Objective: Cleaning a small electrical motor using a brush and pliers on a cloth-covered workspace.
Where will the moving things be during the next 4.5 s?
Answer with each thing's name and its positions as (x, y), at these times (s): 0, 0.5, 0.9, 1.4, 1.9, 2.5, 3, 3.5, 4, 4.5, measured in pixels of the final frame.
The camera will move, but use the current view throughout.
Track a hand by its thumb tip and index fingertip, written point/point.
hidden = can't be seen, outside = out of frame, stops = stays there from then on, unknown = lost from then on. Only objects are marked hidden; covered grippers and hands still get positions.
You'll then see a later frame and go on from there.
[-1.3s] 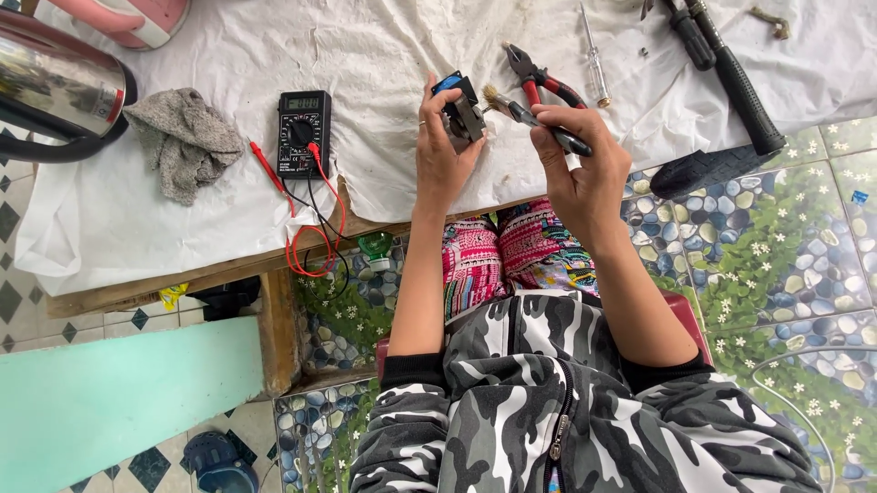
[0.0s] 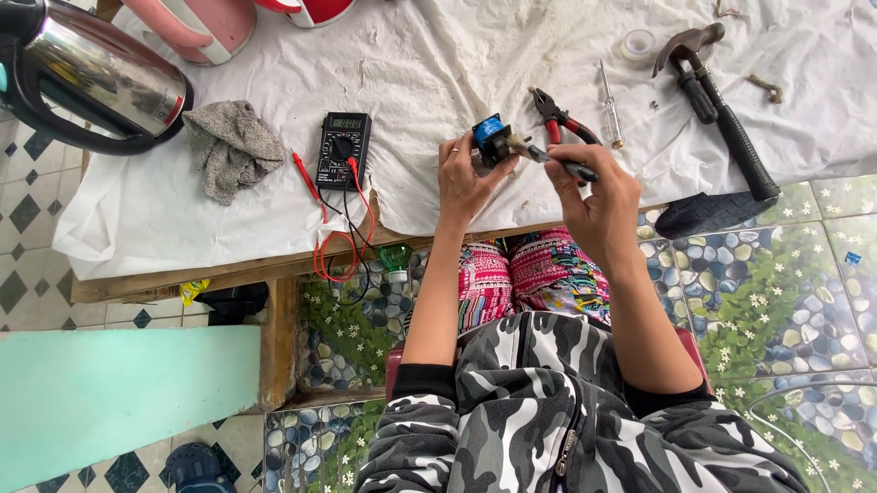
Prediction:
small electric motor with blue coil: (493, 141) (494, 141) (494, 148) (496, 147) (502, 150) (502, 153) (498, 153) (496, 155) (506, 161) (510, 156)
black-handled paintbrush: (552, 159) (549, 162) (558, 150) (558, 148) (592, 149) (580, 170) (555, 165) (556, 176) (537, 176) (545, 172)
right hand: (547, 160)/(547, 158) (546, 158)/(545, 156) (562, 139)/(562, 140) (574, 144)/(580, 133) (590, 165)/(596, 152) (571, 159)/(577, 153) (570, 156)/(575, 149) (544, 189)/(551, 181) (539, 179)/(544, 171) (543, 171)/(546, 163)

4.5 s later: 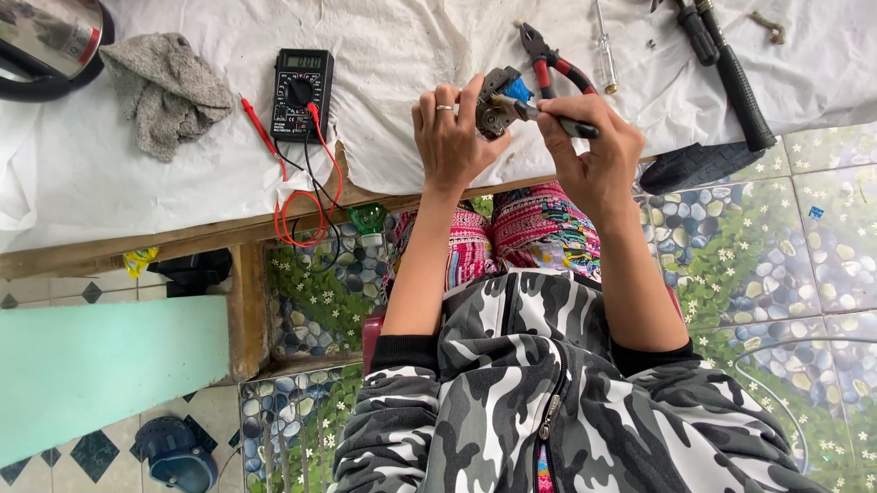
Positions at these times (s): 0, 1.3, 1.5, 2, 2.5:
black-handled paintbrush: (543, 118) (614, 76) (582, 85) (612, 85) (549, 113)
right hand: (541, 116)/(545, 108) (612, 76)/(618, 67) (602, 74)/(610, 68) (609, 83)/(615, 78) (546, 117)/(553, 110)

